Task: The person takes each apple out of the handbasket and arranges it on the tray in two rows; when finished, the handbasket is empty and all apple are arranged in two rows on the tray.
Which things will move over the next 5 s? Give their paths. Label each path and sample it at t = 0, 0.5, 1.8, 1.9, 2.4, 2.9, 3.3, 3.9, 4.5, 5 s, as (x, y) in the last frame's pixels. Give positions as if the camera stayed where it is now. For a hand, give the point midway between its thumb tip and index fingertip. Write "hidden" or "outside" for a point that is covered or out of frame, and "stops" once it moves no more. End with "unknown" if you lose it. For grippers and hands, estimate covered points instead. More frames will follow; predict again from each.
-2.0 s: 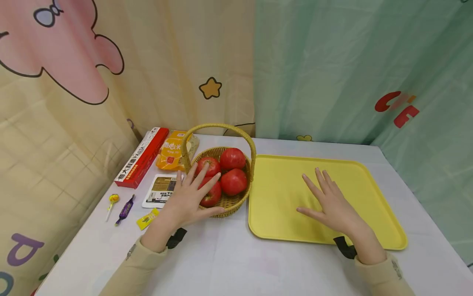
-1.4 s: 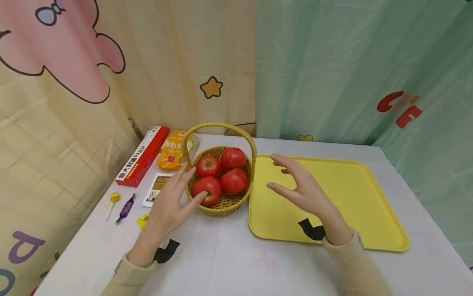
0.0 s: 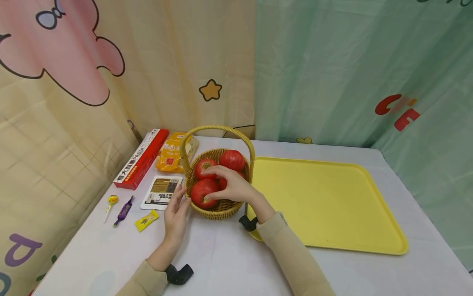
red apple: (205, 194) (205, 194) (205, 194) (205, 194) (205, 195) (205, 195) (205, 195) (205, 193) (219, 183) (279, 156)
right hand: (201, 187) (199, 190) (200, 195) (200, 195) (200, 196) (202, 197) (202, 197) (201, 193) (218, 184) (280, 155)

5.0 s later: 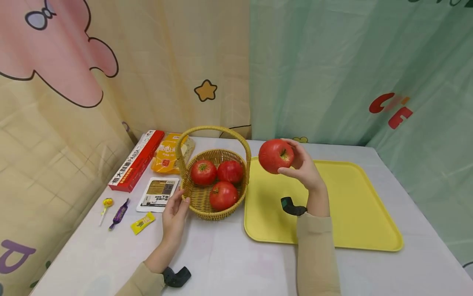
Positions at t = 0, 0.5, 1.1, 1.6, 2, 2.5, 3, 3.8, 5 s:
red apple: (276, 156) (274, 163) (279, 169) (280, 170) stops
right hand: (276, 154) (275, 159) (279, 162) (282, 164) (283, 163) (285, 143) (246, 157) (213, 183) (212, 191)

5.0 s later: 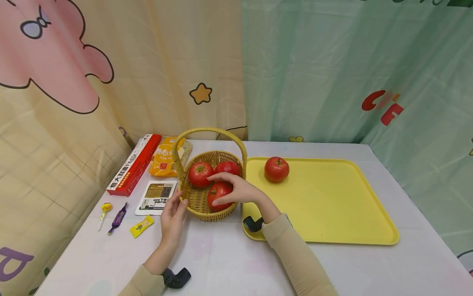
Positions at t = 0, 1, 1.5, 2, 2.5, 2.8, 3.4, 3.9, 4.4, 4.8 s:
red apple: (220, 197) (220, 197) (220, 196) (219, 197) (218, 198) (217, 199) (216, 198) (218, 190) (281, 154) (304, 157)
right hand: (209, 191) (211, 196) (211, 195) (209, 196) (209, 198) (207, 198) (208, 198) (214, 190) (279, 152) (303, 152)

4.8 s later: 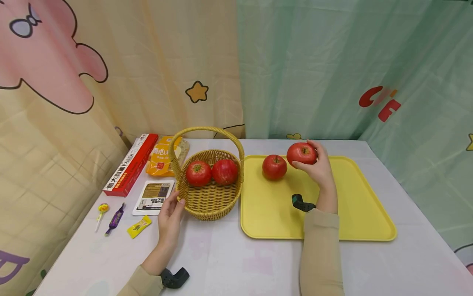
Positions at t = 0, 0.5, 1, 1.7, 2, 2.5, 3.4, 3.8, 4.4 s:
red apple: (302, 155) (309, 165) stops
right hand: (301, 150) (309, 160) (313, 160) (327, 139) (304, 129) (229, 152) (210, 165) (210, 167) (210, 171)

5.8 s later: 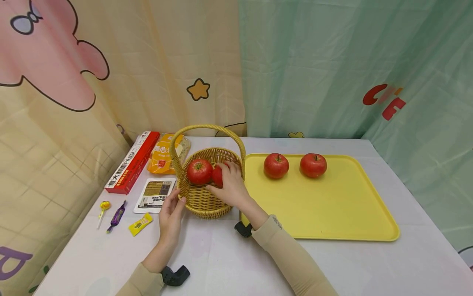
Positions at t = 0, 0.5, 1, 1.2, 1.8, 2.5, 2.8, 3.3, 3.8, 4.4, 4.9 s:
red apple: (222, 177) (220, 179) (217, 181) (216, 183) (214, 187) (213, 188) (213, 188) (213, 189) (218, 187) (271, 192) (279, 199)
right hand: (210, 176) (210, 178) (209, 180) (208, 182) (203, 186) (204, 188) (204, 189) (203, 190) (212, 186) (268, 190) (278, 197)

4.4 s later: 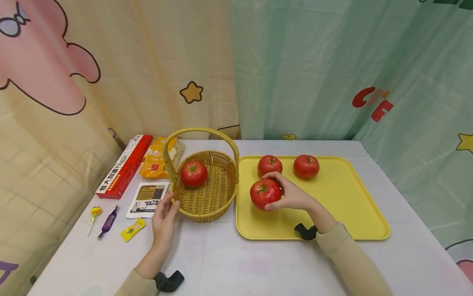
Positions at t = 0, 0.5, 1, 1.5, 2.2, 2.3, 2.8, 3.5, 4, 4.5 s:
red apple: (265, 194) (273, 201) (274, 204) stops
right hand: (262, 192) (272, 198) (275, 203) (280, 176) (224, 154) (213, 155) (203, 158) (198, 166) (194, 168) (192, 169)

